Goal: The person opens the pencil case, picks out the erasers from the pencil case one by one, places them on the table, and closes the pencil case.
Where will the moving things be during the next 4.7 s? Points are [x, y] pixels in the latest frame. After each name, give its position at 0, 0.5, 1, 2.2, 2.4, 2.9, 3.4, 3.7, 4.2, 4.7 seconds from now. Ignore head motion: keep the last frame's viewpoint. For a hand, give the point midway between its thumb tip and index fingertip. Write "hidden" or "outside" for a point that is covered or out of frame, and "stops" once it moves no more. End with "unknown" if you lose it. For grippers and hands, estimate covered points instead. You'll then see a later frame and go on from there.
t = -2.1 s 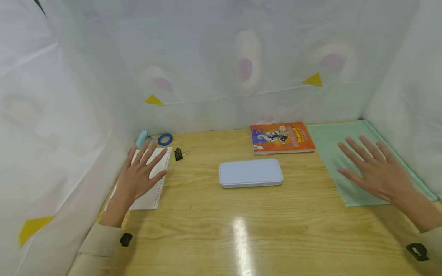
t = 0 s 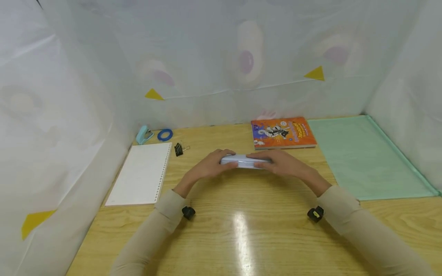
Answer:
light pink eraser: hidden hidden hidden [269, 162] [269, 162] [269, 162] [269, 162] [267, 161] [270, 160] [280, 160]
left hand: [238, 159] [238, 158] [237, 159] [229, 169] [237, 169] stops
right hand: [253, 160] [253, 159] [256, 159] [282, 140] [282, 138] [280, 142] [280, 152] [272, 162] [274, 160] [284, 158]

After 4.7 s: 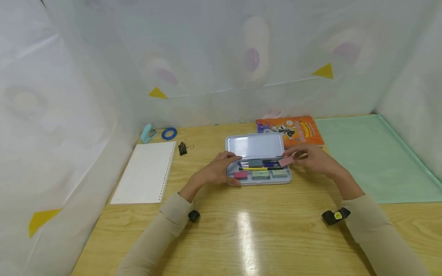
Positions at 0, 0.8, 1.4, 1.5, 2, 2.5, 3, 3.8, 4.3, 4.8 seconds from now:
light pink eraser: [286, 161] [296, 153] [297, 156] stops
dark blue-grey eraser: [256, 163] [256, 163] [256, 163] [256, 163] [256, 163] [255, 163] [257, 165] [270, 161] [269, 162] [280, 158]
right hand: [290, 159] [303, 151] [305, 153] [306, 153] [285, 154] [261, 162] [261, 166] [273, 155] [274, 158] [287, 156]

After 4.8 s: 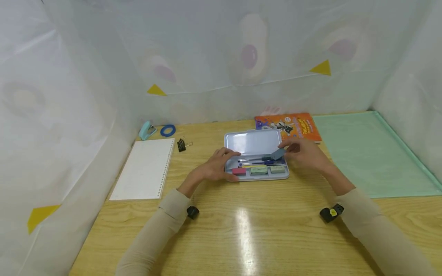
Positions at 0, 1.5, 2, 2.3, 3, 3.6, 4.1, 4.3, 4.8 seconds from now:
dark blue-grey eraser: [278, 154] [313, 152] stops
small pale green eraser: [278, 169] [278, 169] [278, 169] [277, 169] [286, 167] [298, 157] [296, 159] stops
right hand: [285, 152] [302, 153] [282, 167] [283, 169] [292, 164] [305, 156] [301, 159] stops

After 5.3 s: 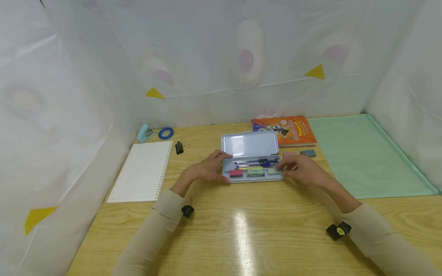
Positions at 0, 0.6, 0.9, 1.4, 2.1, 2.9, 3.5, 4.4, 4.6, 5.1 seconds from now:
small pale green eraser: [274, 171] [273, 172] [272, 174] [272, 173] [281, 171] [301, 157] [309, 159] hidden hidden [311, 159]
right hand: [282, 172] [280, 173] [277, 173] [276, 174] [284, 166] [307, 155] [317, 156] [300, 156] [284, 160] [260, 166]

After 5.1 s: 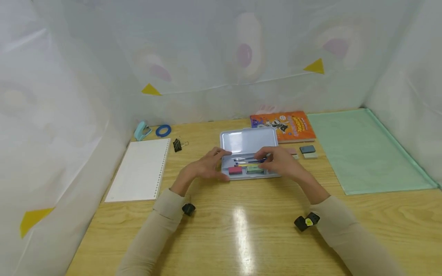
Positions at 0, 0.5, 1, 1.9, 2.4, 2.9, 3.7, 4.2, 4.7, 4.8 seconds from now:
green eraser with printed sleeve: [255, 169] [255, 169] [255, 169] [260, 165] [271, 155] [292, 156] [296, 163] stops
right hand: [260, 163] [259, 166] [260, 168] [269, 161] [280, 154] [299, 152] [306, 157] [293, 155] [257, 172] [256, 173]

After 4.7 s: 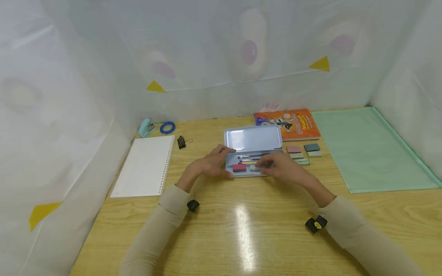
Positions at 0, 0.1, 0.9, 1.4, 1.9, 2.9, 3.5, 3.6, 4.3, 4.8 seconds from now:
white eraser: [256, 167] [256, 167] [255, 169] [263, 167] [266, 165] [317, 158] [320, 160] stops
right hand: [261, 170] [260, 171] [261, 168] [267, 164] [272, 163] [326, 155] [332, 156] [335, 156] [274, 163] [246, 166]

